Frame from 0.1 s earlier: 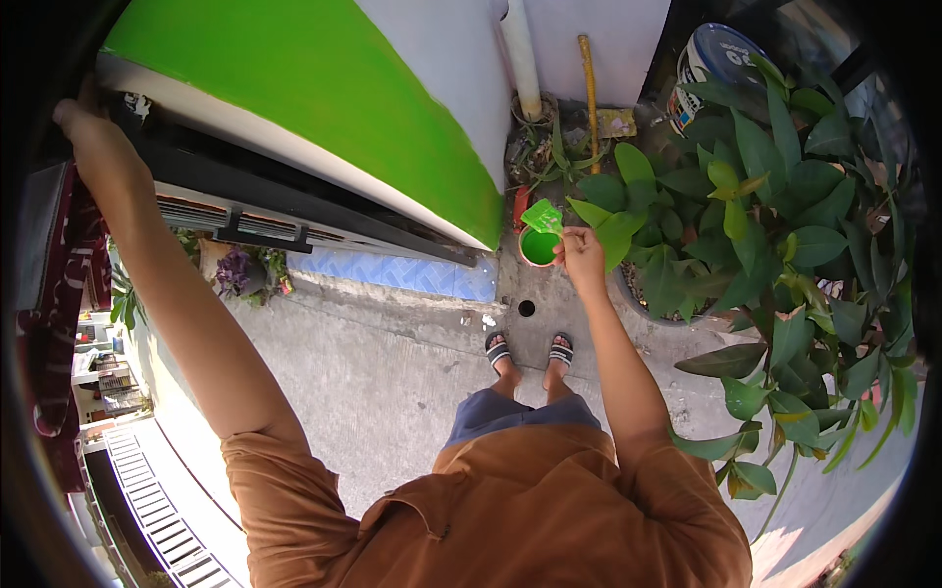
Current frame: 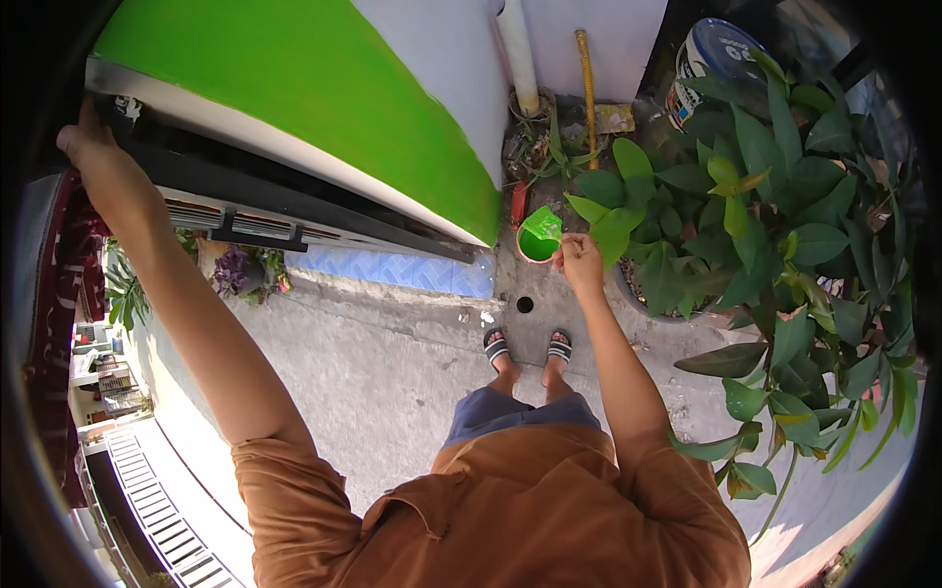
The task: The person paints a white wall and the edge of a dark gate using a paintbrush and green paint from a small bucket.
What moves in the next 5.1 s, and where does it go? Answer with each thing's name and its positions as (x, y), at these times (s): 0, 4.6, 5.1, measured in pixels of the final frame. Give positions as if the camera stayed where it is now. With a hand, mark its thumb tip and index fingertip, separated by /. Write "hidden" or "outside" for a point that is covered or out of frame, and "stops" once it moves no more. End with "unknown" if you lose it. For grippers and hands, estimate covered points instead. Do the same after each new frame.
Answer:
paintbrush covered in green paint: (549, 228) (473, 194) (503, 236)
left hand: (67, 130)/(88, 94) (364, 211)/(319, 220) unknown
right hand: (559, 234)/(560, 236) (507, 193)/(497, 192) (513, 231)/(510, 232)

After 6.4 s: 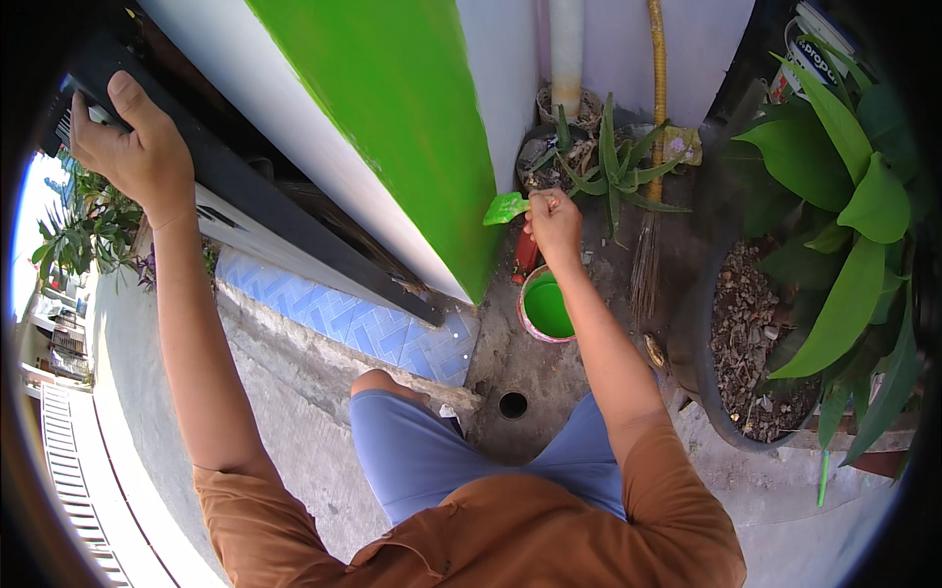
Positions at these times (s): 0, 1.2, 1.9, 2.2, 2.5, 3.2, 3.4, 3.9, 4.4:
paintbrush covered in green paint: (514, 207) (485, 147) outside outside (155, 0) hidden hidden hidden hidden
right hand: (536, 190)/(532, 196) (542, 153)/(539, 135) unknown

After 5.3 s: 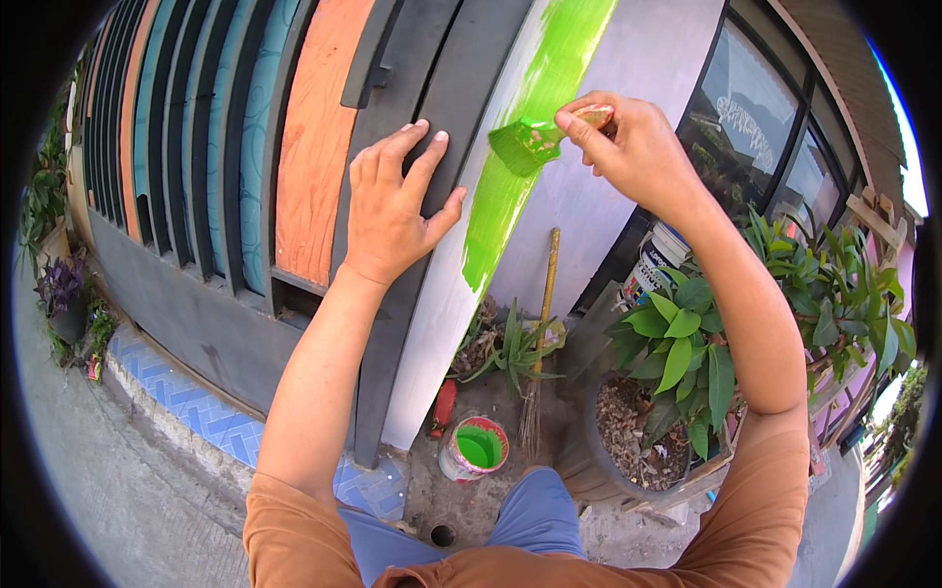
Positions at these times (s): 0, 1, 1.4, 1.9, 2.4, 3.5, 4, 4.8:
paintbrush covered in green paint: (543, 138) (540, 172) (529, 127) (424, 357) (548, 167) (487, 440) (467, 448) (490, 445)
left hand: (448, 190)/(441, 135) (443, 188)/(438, 134) (444, 182)/(437, 132) (355, 293)/(350, 273) (346, 409)/(341, 404) (292, 424)/(297, 422) (282, 430)/(286, 427) (286, 418)/(289, 416)
right hand: (562, 120)/(569, 119) (536, 220)/(543, 209) (520, 194)/(522, 183) (430, 386)/(432, 374) (529, 157)/(540, 166) (492, 433)/(495, 431) (466, 449)/(470, 447) (509, 440)/(506, 446)

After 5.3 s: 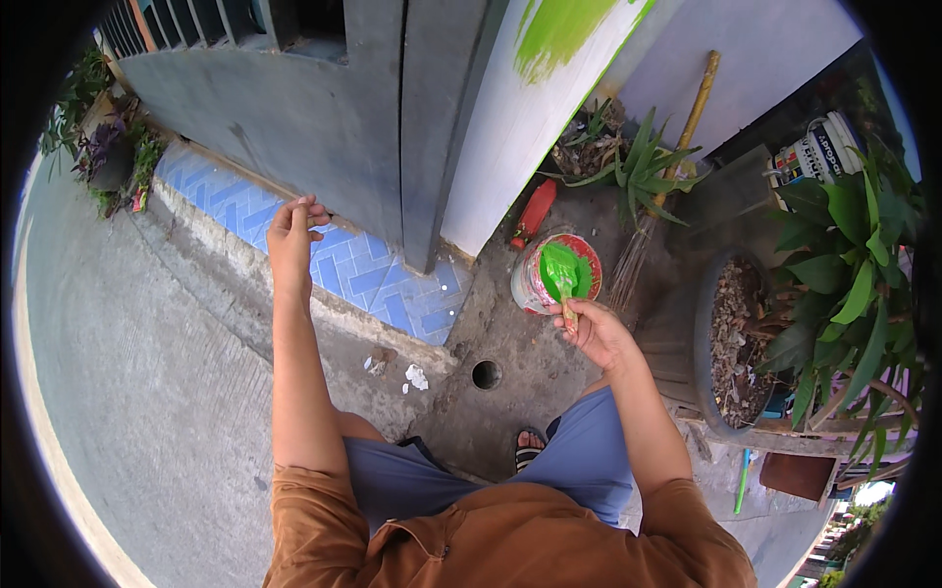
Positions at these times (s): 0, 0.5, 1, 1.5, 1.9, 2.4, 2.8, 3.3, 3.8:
paintbrush covered in green paint: (564, 279) (510, 213) (601, 90) (516, 183) outside (526, 169) (575, 126) (523, 207) (609, 91)
left hand: (304, 200)/(314, 197) (301, 199)/(312, 195) (326, 145)/(337, 143) (504, 45)/outside (503, 54)/outside (495, 48)/outside outside unknown
right hand: (572, 300)/(560, 302) (507, 227)/(491, 239) (609, 115)/(568, 131) (515, 189)/(503, 196) outside/(689, 12) (503, 201)/(503, 204) (546, 178)/(547, 182) (509, 240)/(511, 243) (587, 141)/(589, 143)

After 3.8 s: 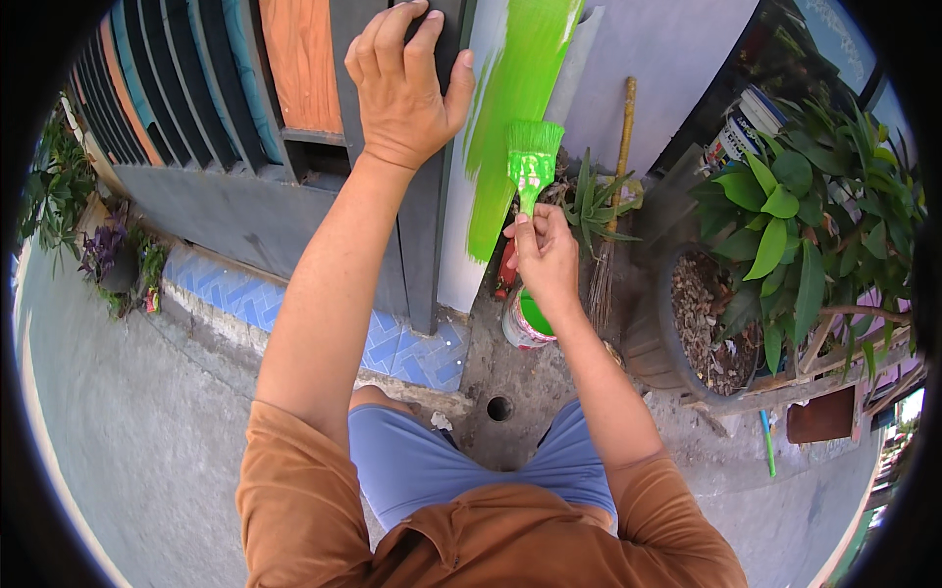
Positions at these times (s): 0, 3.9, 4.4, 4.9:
paintbrush covered in green paint: (531, 175) (467, 299) (460, 318) (469, 292)
left hand: (472, 54)/(450, 12) (450, 38)/(434, 4) stops
right hand: (523, 217)/(527, 215) (472, 316)/(474, 328) (465, 327)/(463, 338) (467, 310)/(464, 317)

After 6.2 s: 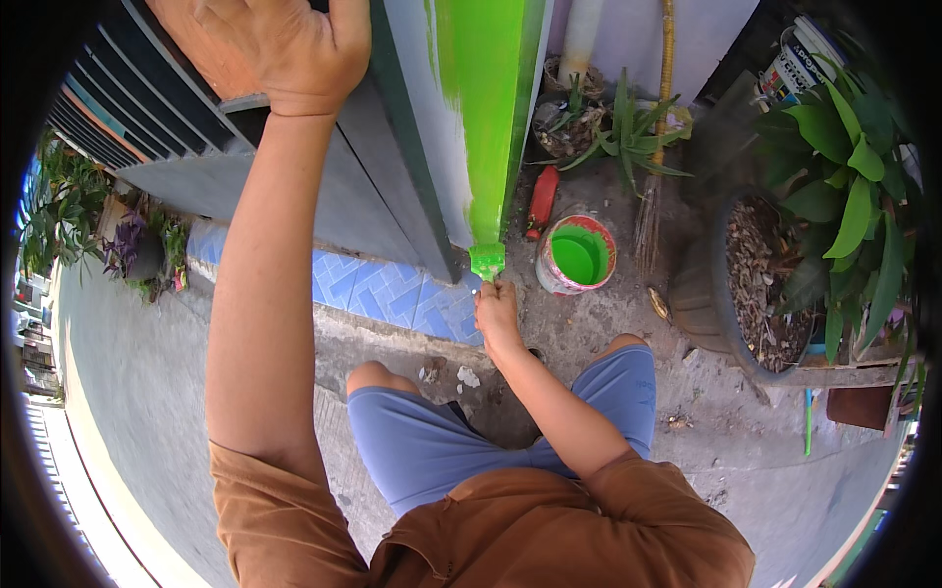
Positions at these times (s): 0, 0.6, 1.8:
paintbrush covered in green paint: (487, 265) (495, 270) (509, 205)
right hand: (492, 274)/(492, 278) (501, 291)/(509, 283) (525, 228)/(529, 214)

